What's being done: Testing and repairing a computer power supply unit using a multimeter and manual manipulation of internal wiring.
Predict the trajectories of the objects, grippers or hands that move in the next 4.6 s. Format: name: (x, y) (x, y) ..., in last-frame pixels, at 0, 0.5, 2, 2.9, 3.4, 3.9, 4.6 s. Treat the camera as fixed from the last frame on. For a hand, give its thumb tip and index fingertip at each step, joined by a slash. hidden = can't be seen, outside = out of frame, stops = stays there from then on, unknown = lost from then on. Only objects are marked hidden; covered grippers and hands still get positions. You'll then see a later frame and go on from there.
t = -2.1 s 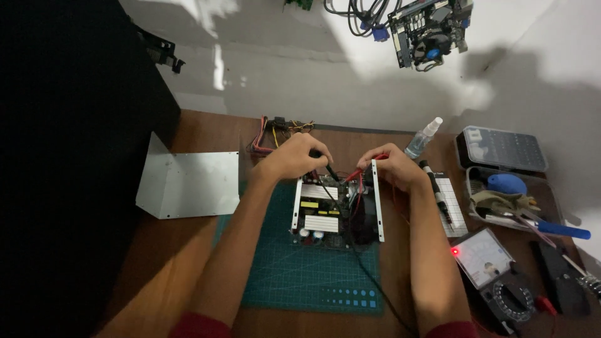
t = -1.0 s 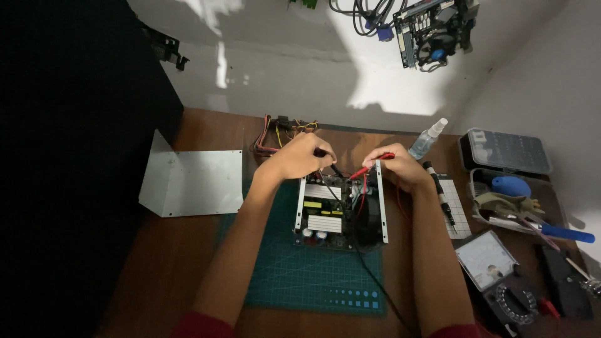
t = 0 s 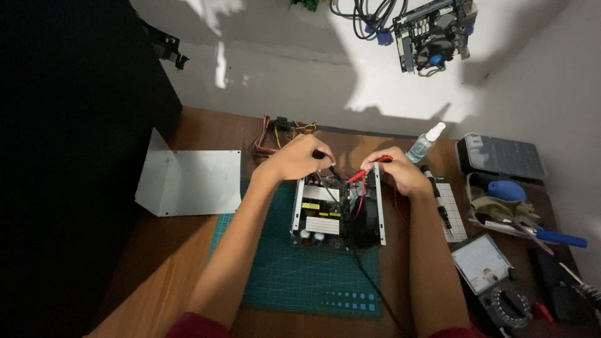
right hand: (365, 166)/(362, 163) (364, 166)/(361, 164) (365, 167)/(365, 166) (363, 168)/(363, 169) (365, 160)/(361, 154) (370, 151)/(363, 157) (365, 148)/(362, 163)

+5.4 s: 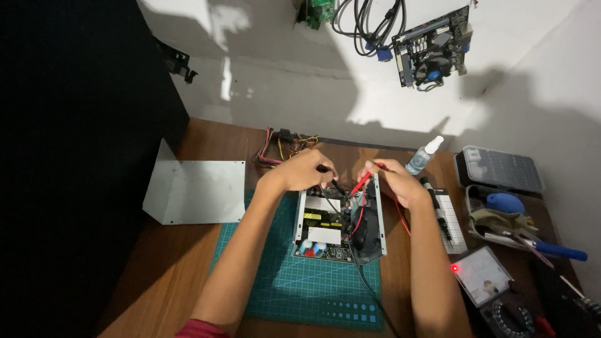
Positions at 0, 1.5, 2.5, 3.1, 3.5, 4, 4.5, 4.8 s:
red multimeter probe: (364, 179) (364, 177) (365, 176) (365, 177) (370, 167) (371, 152) (373, 151) (373, 159)
black multimeter probe: (332, 179) (333, 179) (334, 178) (334, 179) (332, 167) (328, 153) (321, 154) (323, 164)
left hand: (332, 178)/(335, 184) (333, 177)/(334, 184) (332, 174)/(337, 181) (332, 174)/(337, 180) (328, 165)/(340, 169) (319, 160)/(341, 152) (331, 161)/(337, 153) (330, 174)/(335, 164)
right hand: (362, 161)/(360, 175) (364, 159)/(361, 173) (367, 158)/(362, 171) (366, 159)/(363, 172) (372, 161)/(372, 161) (388, 151)/(373, 151) (395, 169)/(372, 146) (380, 159)/(372, 151)

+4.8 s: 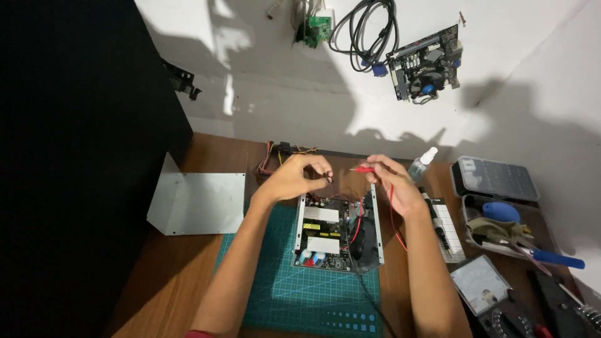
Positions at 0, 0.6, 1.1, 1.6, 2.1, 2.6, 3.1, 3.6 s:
red multimeter probe: (370, 170) (357, 182) (358, 187) stops
black multimeter probe: (321, 175) (326, 185) (328, 183) (329, 184) stops
left hand: (328, 185)/(332, 175) (329, 186)/(331, 189) (328, 180)/(334, 182) (330, 182)/(336, 186) stops
right hand: (377, 169)/(368, 161) (361, 179)/(364, 173) (357, 183)/(359, 175) (356, 184)/(356, 182) stops

